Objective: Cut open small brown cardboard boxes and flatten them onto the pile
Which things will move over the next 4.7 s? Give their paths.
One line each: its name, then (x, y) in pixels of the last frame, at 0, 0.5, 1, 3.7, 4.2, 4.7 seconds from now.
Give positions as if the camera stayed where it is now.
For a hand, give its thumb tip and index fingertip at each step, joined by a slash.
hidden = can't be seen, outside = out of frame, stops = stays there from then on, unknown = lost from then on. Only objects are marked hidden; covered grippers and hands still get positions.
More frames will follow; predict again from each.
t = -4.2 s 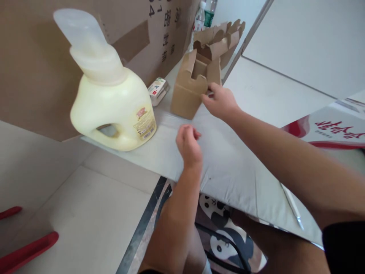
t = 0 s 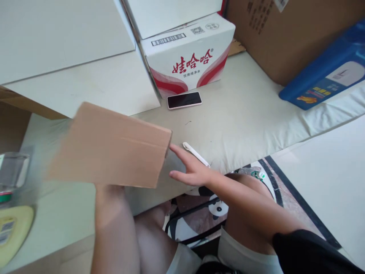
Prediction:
small brown cardboard box: hidden (107, 121) (131, 141) (158, 138) (166, 141) (155, 140)
right hand: (168, 177)/(162, 144) (164, 190)/(151, 165) (167, 187)/(163, 155) (185, 150)/(179, 143) (198, 144)/(200, 146) (198, 145)/(194, 143)

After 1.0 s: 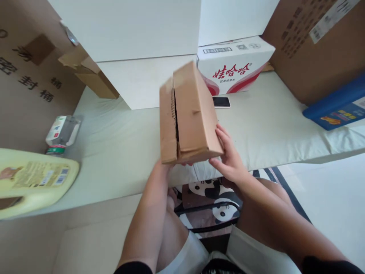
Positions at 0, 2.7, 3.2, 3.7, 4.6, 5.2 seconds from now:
small brown cardboard box: (189, 116) (195, 124) (200, 129) (193, 126) (189, 118) (192, 116)
white utility knife: hidden hidden hidden hidden (265, 138) (232, 138)
right hand: (209, 159)/(212, 131) (218, 137)/(211, 133) (229, 136)/(229, 138) (230, 136)/(225, 135) (283, 141)/(251, 134) (222, 146)/(226, 130)

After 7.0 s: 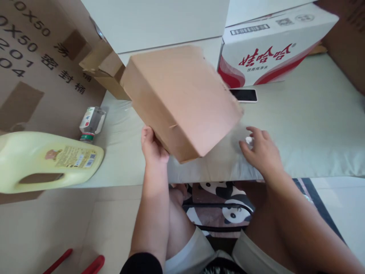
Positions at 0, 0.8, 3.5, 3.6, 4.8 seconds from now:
small brown cardboard box: (180, 103) (213, 124) (228, 141) (294, 155) (295, 76)
white utility knife: (250, 142) hidden hidden hidden (255, 153)
left hand: (153, 124)/(155, 124) (171, 124)/(180, 127) (185, 128)/(183, 129) (194, 131)/(193, 135) (159, 134)/(162, 137)
right hand: (243, 142)/(246, 130) (238, 140)/(243, 132) (261, 170)/(267, 180) (314, 184)/(316, 193) (230, 144)/(233, 139)

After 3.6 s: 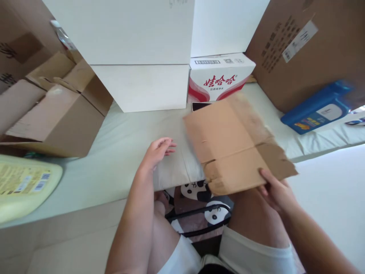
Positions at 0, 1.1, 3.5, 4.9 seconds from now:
small brown cardboard box: (237, 145) (234, 100) stops
left hand: (173, 138)/(172, 143) (138, 142)/(141, 146) unknown
right hand: (258, 168)/(262, 175) (203, 147)/(205, 143) (198, 158)/(197, 161) (196, 159)/(196, 162)

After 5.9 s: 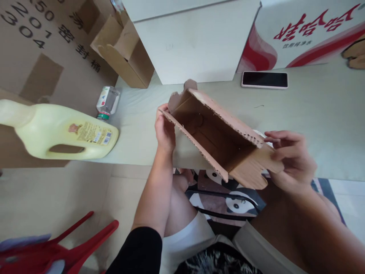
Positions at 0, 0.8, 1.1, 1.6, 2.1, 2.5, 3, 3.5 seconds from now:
small brown cardboard box: (216, 139) (247, 125) (235, 134) (215, 102) (234, 106) (227, 123) stops
white utility knife: (261, 136) (261, 136) (261, 136) (261, 136) (261, 136) (261, 136) (271, 142) (325, 125)
left hand: (155, 114)/(172, 109) (197, 117)/(193, 110) (201, 120)/(204, 110) (166, 108)/(172, 106) (207, 123)/(211, 145) (192, 113)/(187, 101) (204, 117)/(199, 103) (205, 116)/(199, 103)
right hand: (260, 162)/(268, 158) (267, 139)/(319, 107) (282, 141)/(262, 142) (253, 138)/(234, 129) (264, 146)/(266, 117) (263, 146)/(252, 131) (265, 141)/(263, 138) (324, 126)/(326, 123)

